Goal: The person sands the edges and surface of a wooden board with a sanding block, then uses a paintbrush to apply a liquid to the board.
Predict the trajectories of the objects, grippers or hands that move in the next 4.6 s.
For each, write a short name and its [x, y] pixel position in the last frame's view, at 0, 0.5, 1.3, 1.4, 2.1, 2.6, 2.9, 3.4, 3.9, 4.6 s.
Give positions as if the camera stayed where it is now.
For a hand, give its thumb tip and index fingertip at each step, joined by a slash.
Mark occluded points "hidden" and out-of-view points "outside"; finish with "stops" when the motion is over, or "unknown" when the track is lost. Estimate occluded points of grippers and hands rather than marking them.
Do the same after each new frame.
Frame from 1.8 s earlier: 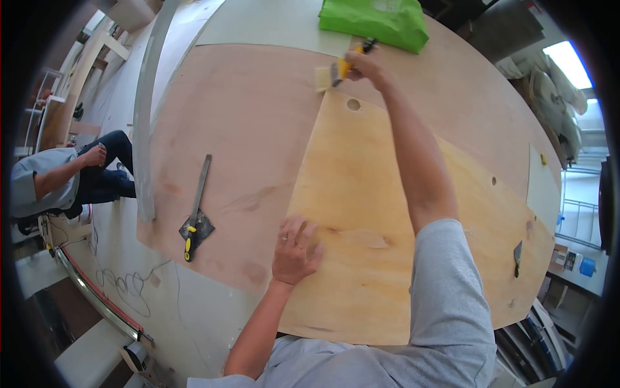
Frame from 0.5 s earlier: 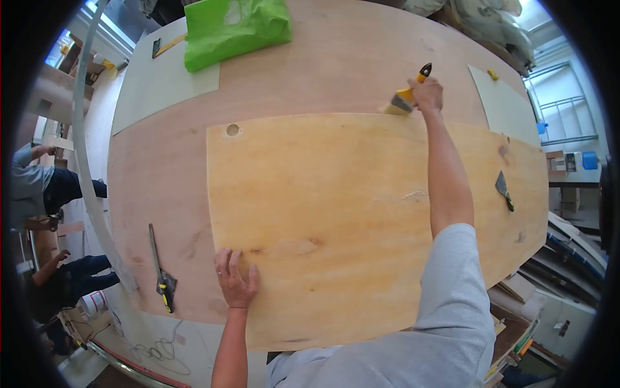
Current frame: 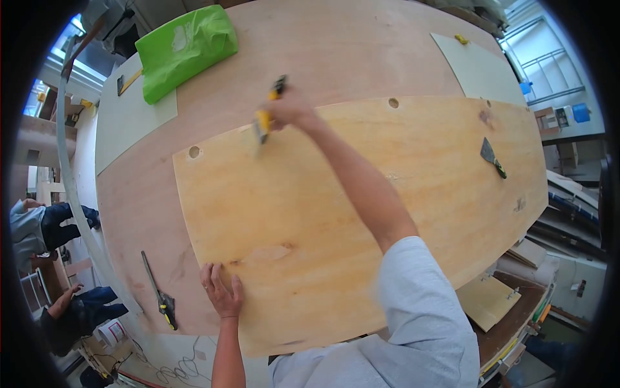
paintbrush with yellow and black handle: [265, 117] [286, 182] [313, 265] [392, 256] [421, 278] [312, 331] [448, 295] [401, 322] [345, 371] [434, 293]
left hand: [233, 278]/[218, 265] [234, 278]/[220, 264] [233, 279]/[217, 267] [234, 282]/[217, 269] [234, 283]/[218, 270] [233, 284]/[215, 268] [264, 343]/[246, 329] [304, 368]/[286, 356] outside/[311, 387] [299, 363]/[297, 358]
right hand: [268, 105]/[275, 110] [300, 167]/[302, 168] [319, 263]/[319, 257] [401, 257]/[398, 253] [420, 278]/[429, 273] [316, 333]/[317, 323] [448, 295]/[451, 290] [408, 320]/[407, 315] [351, 372]/[349, 364] [440, 291]/[441, 287]

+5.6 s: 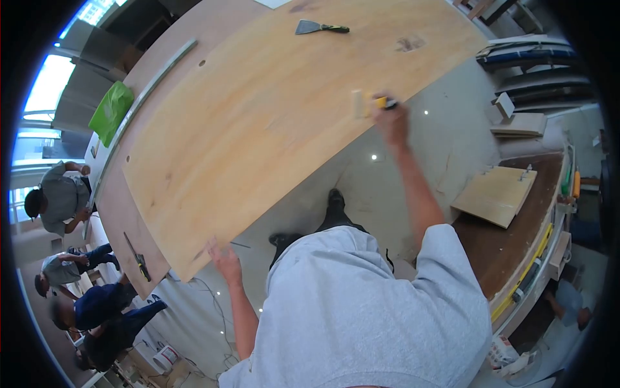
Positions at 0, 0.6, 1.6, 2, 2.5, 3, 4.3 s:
paintbrush with yellow and black handle: [373, 104] [379, 94] [324, 90] [187, 184] [299, 70] [150, 198] [306, 85]
left hand: [226, 246]/[213, 236] [231, 265]/[220, 253] [212, 231]/[199, 220] [212, 233]/[200, 222] [204, 229]/[193, 219] [188, 218]/[179, 210] [167, 172]/[154, 171]
right hand: [370, 105]/[370, 99] [383, 87]/[383, 87] [326, 89]/[329, 84] [187, 182]/[188, 178] [302, 69]/[303, 64] [149, 202]/[152, 194] [310, 79]/[313, 80]

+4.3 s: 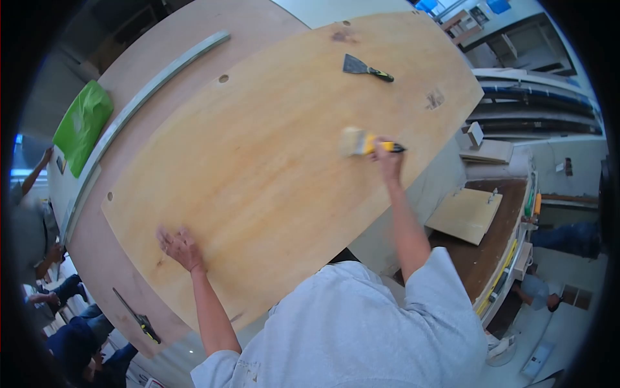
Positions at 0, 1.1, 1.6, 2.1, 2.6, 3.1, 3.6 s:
paintbrush with yellow and black handle: [369, 145] [270, 90] [265, 119] [337, 110] [268, 203] [321, 250] [447, 151]
left hand: [184, 227]/[163, 223] [180, 226]/[161, 223] [180, 226]/[161, 222] [180, 227]/[162, 223] [181, 228]/[163, 224] [201, 254]/[181, 247] [294, 276]/[274, 273]
right hand: [377, 141]/[376, 140] [277, 84]/[277, 82] [272, 123]/[270, 116] [347, 107]/[347, 105] [275, 204]/[273, 197] [323, 251]/[320, 245] [452, 146]/[449, 143]

